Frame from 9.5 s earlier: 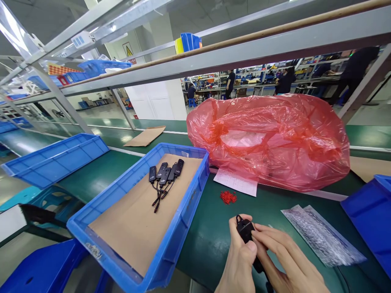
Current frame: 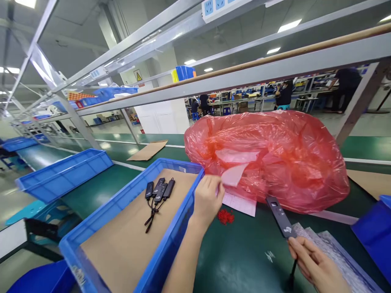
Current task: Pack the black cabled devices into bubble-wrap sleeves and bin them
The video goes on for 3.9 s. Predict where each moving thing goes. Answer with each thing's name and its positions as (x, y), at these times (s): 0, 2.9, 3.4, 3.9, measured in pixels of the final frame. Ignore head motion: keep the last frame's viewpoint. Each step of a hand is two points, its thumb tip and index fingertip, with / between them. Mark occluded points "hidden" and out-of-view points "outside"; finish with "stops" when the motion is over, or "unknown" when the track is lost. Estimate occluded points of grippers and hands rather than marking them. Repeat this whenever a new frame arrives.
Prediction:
black cabled device: (169, 189) (174, 195) (159, 220) (194, 243)
left hand: (220, 183)/(223, 183) (175, 195)/(172, 191) (163, 223)/(154, 222) (190, 274)/(193, 248)

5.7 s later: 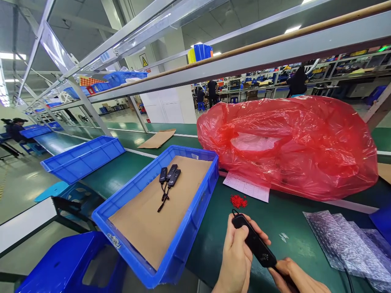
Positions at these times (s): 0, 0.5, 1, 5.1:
left hand: (246, 223)/(248, 221) (247, 225)/(252, 230) (248, 230)/(255, 224) (173, 177)/(174, 176)

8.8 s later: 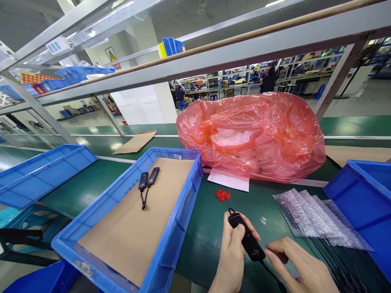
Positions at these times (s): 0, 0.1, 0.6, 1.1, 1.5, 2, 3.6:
black cabled device: (246, 237) (247, 238) (247, 240) (244, 238) (246, 216) (273, 194) (254, 263)
bubble-wrap sleeve: hidden hidden hidden hidden hidden (231, 139) (245, 250)
left hand: (242, 221)/(246, 225) (243, 223)/(248, 225) (227, 218)/(243, 217) (223, 211)/(240, 216) (229, 194)/(239, 199) (237, 135)/(235, 137) (260, 273)/(260, 278)
right hand: (269, 254)/(270, 259) (268, 246)/(267, 250) (252, 231)/(251, 241) (262, 216)/(265, 222) (256, 219)/(256, 226) (284, 206)/(271, 218) (276, 280)/(264, 267)

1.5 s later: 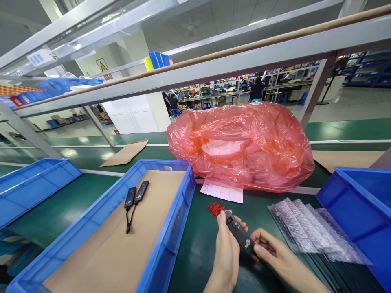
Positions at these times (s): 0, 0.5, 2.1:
black cabled device: (241, 235) (267, 207) (253, 292)
bubble-wrap sleeve: hidden (223, 148) (242, 276)
left hand: (222, 211)/(233, 215) (228, 144)/(227, 146) outside
right hand: (251, 238)/(252, 245) (279, 222)/(268, 234) outside

